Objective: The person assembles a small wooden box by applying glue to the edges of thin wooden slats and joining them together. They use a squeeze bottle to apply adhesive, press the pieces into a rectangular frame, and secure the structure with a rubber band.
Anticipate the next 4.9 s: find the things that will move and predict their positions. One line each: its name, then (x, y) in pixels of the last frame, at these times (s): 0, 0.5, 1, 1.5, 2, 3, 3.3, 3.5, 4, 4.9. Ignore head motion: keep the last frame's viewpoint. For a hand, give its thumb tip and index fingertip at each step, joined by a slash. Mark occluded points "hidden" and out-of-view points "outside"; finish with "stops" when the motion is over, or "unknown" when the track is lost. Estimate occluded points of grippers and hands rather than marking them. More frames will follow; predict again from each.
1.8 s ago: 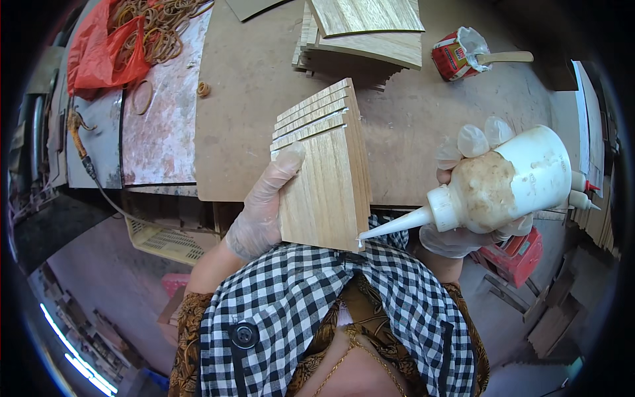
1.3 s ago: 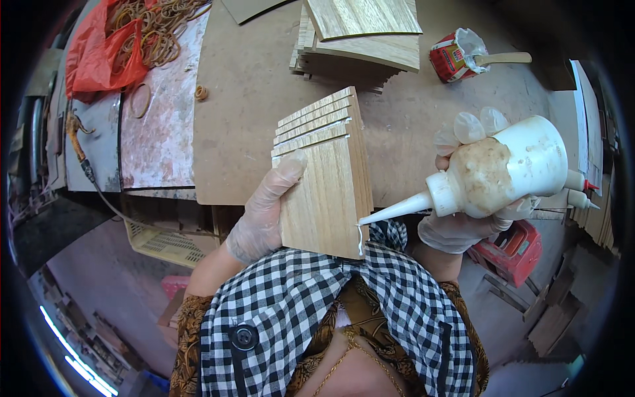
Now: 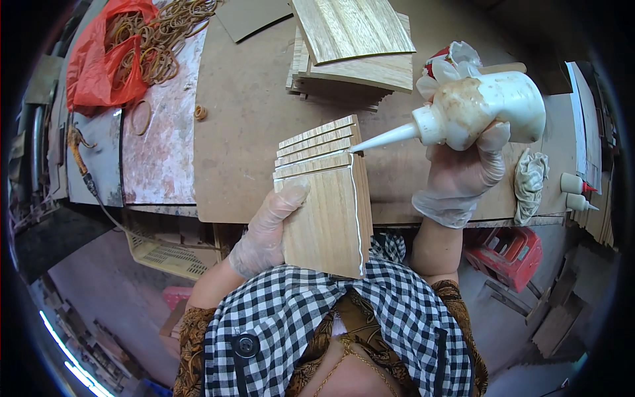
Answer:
white glue squeeze bottle: (476, 110) (481, 123) (485, 166) (487, 181) (488, 180) (482, 136) (478, 134) (481, 143) (484, 156) (482, 135)
left hand: (300, 189)/(323, 172) (296, 180)/(324, 168) (289, 179)/(319, 165) (289, 180)/(318, 166) (290, 180)/(318, 167) (291, 184)/(321, 169) (291, 186)/(322, 172) (292, 186)/(322, 171) (291, 178)/(319, 169) (293, 184)/(321, 170)
right hand: (505, 132)/(483, 82) (504, 148)/(474, 91) (514, 189)/(485, 129) (518, 208)/(477, 143) (515, 210)/(484, 141) (502, 161)/(485, 113) (496, 158)/(485, 111) (503, 164)/(483, 118) (509, 174)/(473, 121) (504, 160)/(477, 109)

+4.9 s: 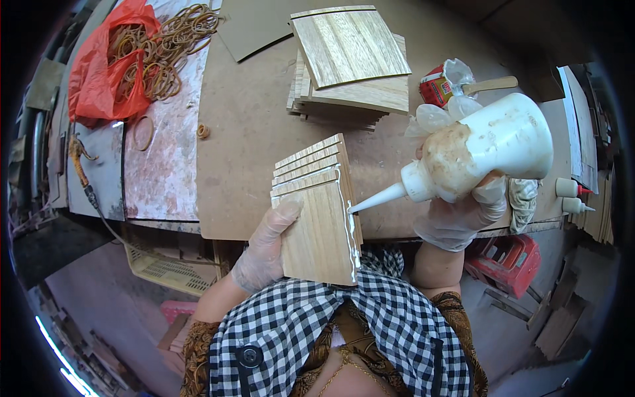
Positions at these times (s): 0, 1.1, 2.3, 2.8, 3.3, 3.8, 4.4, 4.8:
white glue squeeze bottle: (475, 151) (456, 94) (455, 95) (460, 106) (461, 108) (464, 117) (464, 118) (464, 123)
right hand: (496, 174)/(470, 125) (459, 114)/(443, 59) (467, 114)/(453, 62) (473, 126)/(459, 73) (480, 128)/(464, 77) (473, 136)/(466, 85) (488, 137)/(467, 90) (487, 143)/(466, 96)

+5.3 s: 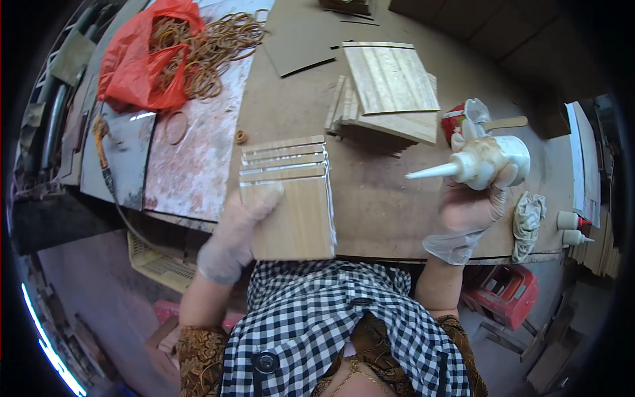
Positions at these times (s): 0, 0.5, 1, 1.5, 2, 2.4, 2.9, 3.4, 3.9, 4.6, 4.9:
white glue squeeze bottle: (489, 163) (466, 181) (453, 181) (451, 180) (452, 180) (452, 180) (452, 180) (450, 180) (459, 200) (453, 208) (455, 202)
bunch of grooved wooden panels: (289, 203) (262, 191) (273, 189) (258, 197) (200, 192) (191, 189) (202, 199) stops
grooved wooden panel: hidden hidden hidden (264, 179) (264, 179) (264, 179) (264, 179) (276, 175) (298, 200) (306, 210) (307, 212)
left hand: (281, 191)/(291, 172) (244, 209)/(193, 138) (251, 233)/(274, 144) (239, 231)/(243, 144) (203, 234)/(170, 149) (186, 225)/(163, 147) (228, 239)/(215, 138) (258, 212)/(283, 126) (286, 253)/(306, 145) (290, 264)/(313, 151) (286, 264)/(308, 155)
right hand: (517, 184)/(494, 138) (486, 186)/(460, 153) (470, 189)/(446, 156) (470, 186)/(444, 157) (470, 187)/(448, 157) (470, 188)/(448, 157) (471, 187)/(450, 157) (470, 189)/(442, 157) (482, 228)/(446, 153) (466, 234)/(458, 178) (470, 227)/(456, 173)

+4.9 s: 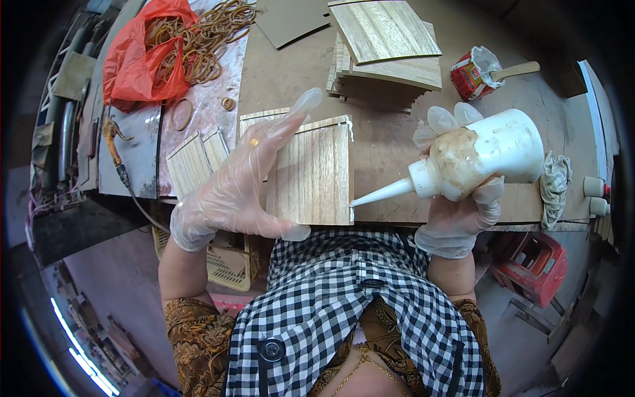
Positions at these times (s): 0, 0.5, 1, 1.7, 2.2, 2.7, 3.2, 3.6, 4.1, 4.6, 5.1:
white glue squeeze bottle: (476, 157) (480, 145) (488, 134) (494, 151) (498, 174) (492, 145) (464, 139) (457, 140) (455, 139) (472, 128) (472, 127)
grooved wooden panel: (313, 173) (316, 185) (322, 197) (322, 195) (320, 192) (233, 178) (183, 177) stops
grooved wooden panel: (258, 127) (258, 127) (258, 127) (258, 127) (258, 127) (258, 127) (258, 127) (258, 127) (281, 143) (302, 181) (306, 188)
left hand: (296, 232)/(305, 111) (302, 245)/(317, 123) (304, 258)/(324, 132) (303, 257)/(321, 130) (304, 255)/(311, 125) (253, 228)/(215, 132) (197, 215)/(164, 155) (268, 211)/(255, 109) (289, 187)/(298, 89) (309, 246)/(318, 120) (311, 254)/(321, 121)
right hand: (494, 181)/(475, 128) (499, 169)/(475, 112) (508, 159)/(486, 104) (514, 177)/(492, 122) (523, 209)/(493, 135) (531, 177)/(473, 105) (492, 153)/(449, 108) (484, 151)/(437, 108) (477, 153)/(440, 104) (483, 143)/(467, 89) (476, 144)/(480, 93)

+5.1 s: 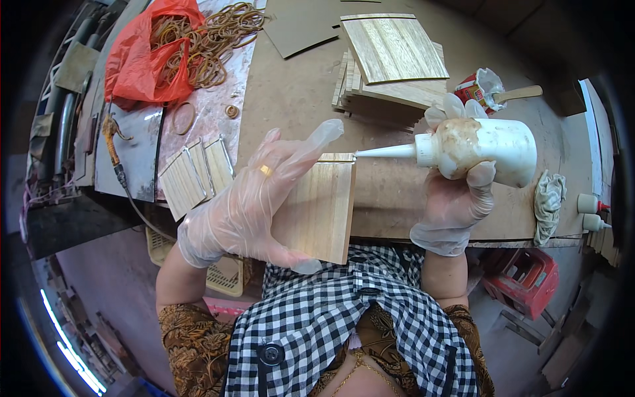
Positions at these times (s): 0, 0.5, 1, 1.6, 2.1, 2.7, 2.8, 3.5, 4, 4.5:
white glue squeeze bottle: (474, 151) (478, 160) (483, 174) (486, 195) (492, 213) (540, 155) (544, 147) (534, 139) stops
grooved wooden panel: (314, 207) (315, 205) (315, 205) (315, 201) (315, 197) (317, 185) (325, 183) (314, 174) stops
left hand: (311, 268)/(329, 139) (308, 263)/(328, 135) (314, 263)/(328, 135) (308, 260)/(319, 128) (310, 255)/(315, 124) (315, 229)/(330, 128) (323, 223)/(345, 130) (204, 216)/(168, 138) (196, 212)/(170, 146) (195, 218)/(167, 151)
right hand: (477, 169)/(483, 117) (485, 182)/(477, 127) (494, 194)/(473, 138) (498, 224)/(481, 145) (492, 228)/(462, 171) (552, 161)/(543, 133) (553, 146)/(546, 121) (532, 153)/(527, 138) (508, 134)/(498, 120) (298, 25)/outside

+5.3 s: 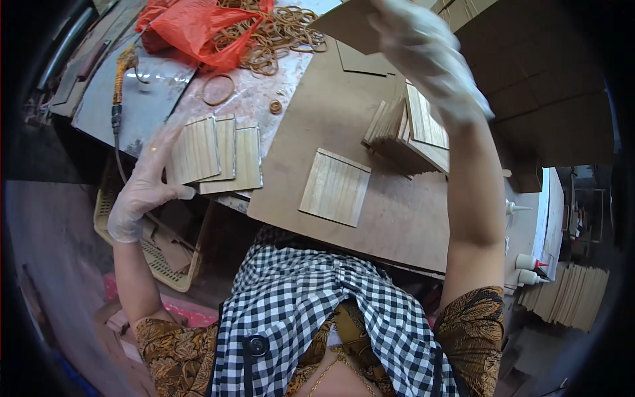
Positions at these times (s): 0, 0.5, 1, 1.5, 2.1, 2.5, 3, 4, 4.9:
grooved wooden panel: (193, 152) (195, 148) (195, 148) (196, 148) (196, 148) (194, 148) (194, 148) (182, 151) (304, 169)
thin brown square board: (352, 25) (353, 156) (342, 154) (338, 153) (339, 157) (350, 150) (348, 151) (343, 158) (342, 158)
left hand: (190, 195)/(184, 125) (165, 166)/(158, 170) (168, 160)/(161, 160) (171, 164)/(163, 162) (170, 167)/(165, 163) (163, 171)/(168, 174) (165, 171)/(169, 168) (150, 170)/(155, 168) (285, 179)/(275, 178)
right hand: (379, 20)/(370, 6) (380, 163)/(368, 137) (368, 165)/(354, 140) (362, 168)/(348, 146) (352, 161)/(344, 148) (355, 144)/(353, 130) (354, 148)/(352, 137) (355, 158)/(353, 148) (355, 158)/(359, 152)

